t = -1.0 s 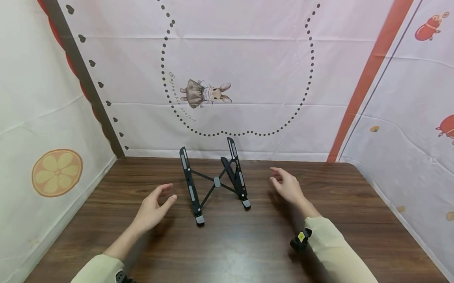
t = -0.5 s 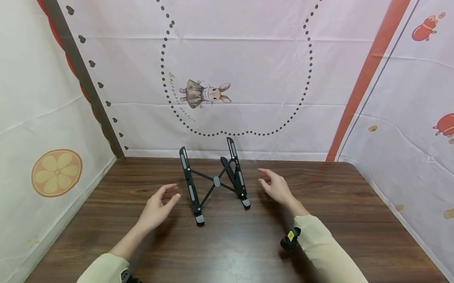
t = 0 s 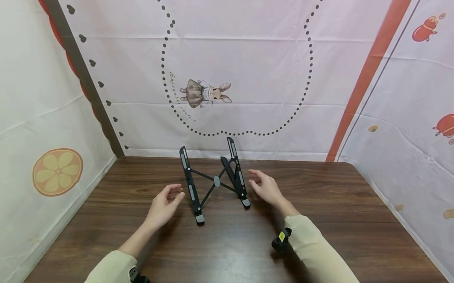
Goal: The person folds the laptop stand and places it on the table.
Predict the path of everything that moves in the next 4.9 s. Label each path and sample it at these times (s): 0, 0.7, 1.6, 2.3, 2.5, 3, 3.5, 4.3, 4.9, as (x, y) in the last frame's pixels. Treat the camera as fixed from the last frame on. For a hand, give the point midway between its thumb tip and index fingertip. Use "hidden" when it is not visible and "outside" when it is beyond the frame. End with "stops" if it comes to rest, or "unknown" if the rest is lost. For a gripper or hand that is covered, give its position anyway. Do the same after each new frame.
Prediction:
black folding laptop stand: (217, 181) (217, 181) (217, 181) (218, 182) (221, 181) (225, 181) (229, 180) (235, 179) (235, 179)
left hand: (179, 190) (187, 191) (189, 193) (190, 193) (192, 192) (196, 189) (200, 187) (206, 185) (206, 186)
right hand: (246, 176) (239, 178) (238, 179) (241, 183) (243, 184) (248, 185) (252, 186) (257, 186) (258, 185)

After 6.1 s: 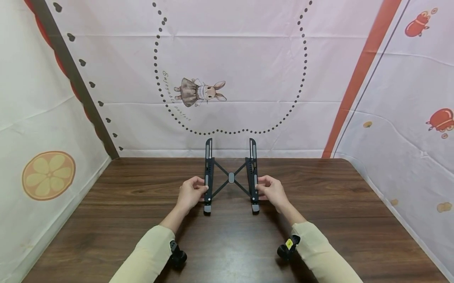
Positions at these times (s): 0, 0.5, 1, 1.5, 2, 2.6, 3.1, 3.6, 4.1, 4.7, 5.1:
left hand: (203, 186) (204, 186) (205, 186) (208, 186) (211, 186) (212, 186) (215, 186) (218, 186) (221, 186) (224, 187) (226, 187)
right hand: (254, 184) (253, 184) (251, 184) (249, 184) (247, 185) (244, 185) (242, 184) (240, 185) (238, 185) stops

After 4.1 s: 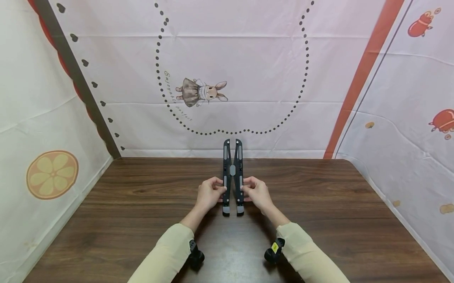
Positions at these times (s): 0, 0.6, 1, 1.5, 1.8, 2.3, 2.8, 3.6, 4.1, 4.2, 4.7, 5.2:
left hand: (222, 186) (226, 187) (227, 187) (228, 187) (228, 187) (228, 187) (228, 190) (232, 203) (234, 204) (234, 204) (233, 204) (228, 204)

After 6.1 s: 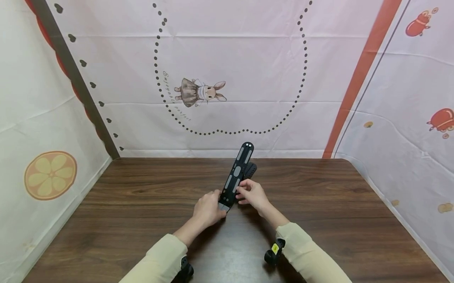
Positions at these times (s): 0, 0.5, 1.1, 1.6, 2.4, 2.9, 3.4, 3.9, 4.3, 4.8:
black folding laptop stand: (237, 171) (237, 173) (234, 174) (232, 175) (233, 179) stops
left hand: (220, 204) (215, 204) (208, 201) (205, 198) (201, 196) (199, 195) (202, 196) (198, 198) stops
right hand: (235, 188) (241, 183) (251, 169) (254, 160) (253, 160) (253, 165) stops

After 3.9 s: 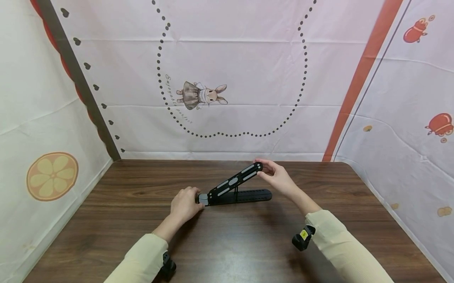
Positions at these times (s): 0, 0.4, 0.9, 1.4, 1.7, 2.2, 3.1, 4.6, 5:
left hand: (199, 200) (198, 200) (198, 197) (197, 193) (196, 189) (196, 186) (204, 186) (211, 181) (212, 179)
right hand: (254, 167) (254, 167) (253, 168) (252, 169) (251, 171) (248, 173) stops

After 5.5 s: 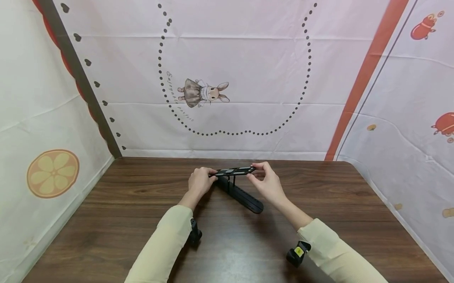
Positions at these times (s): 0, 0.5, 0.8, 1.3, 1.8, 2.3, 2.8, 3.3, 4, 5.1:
left hand: (214, 174) (215, 174) (215, 174) (215, 174) (215, 174) (215, 174) (216, 174) (217, 175) (218, 176) (226, 174)
right hand: (248, 171) (251, 175) (250, 187) (252, 201) (255, 207) (253, 209) (251, 215) (251, 221) stops

